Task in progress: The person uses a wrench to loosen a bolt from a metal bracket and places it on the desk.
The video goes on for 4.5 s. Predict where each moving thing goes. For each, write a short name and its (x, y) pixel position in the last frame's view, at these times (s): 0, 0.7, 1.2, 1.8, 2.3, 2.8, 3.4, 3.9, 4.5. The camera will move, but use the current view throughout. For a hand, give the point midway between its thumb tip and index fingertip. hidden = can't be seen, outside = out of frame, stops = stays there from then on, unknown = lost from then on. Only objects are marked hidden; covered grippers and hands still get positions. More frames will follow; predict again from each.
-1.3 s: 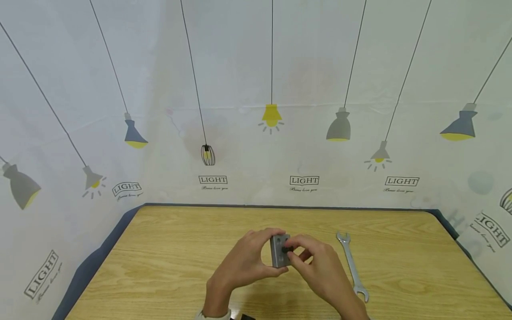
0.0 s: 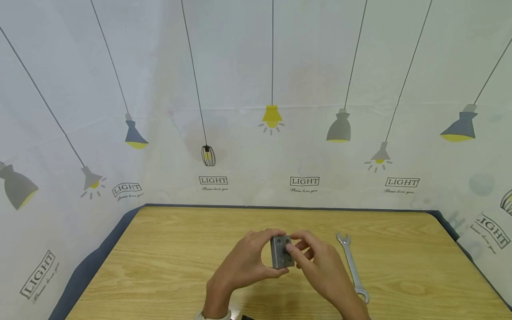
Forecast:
right hand: (286, 238) (285, 245) stops

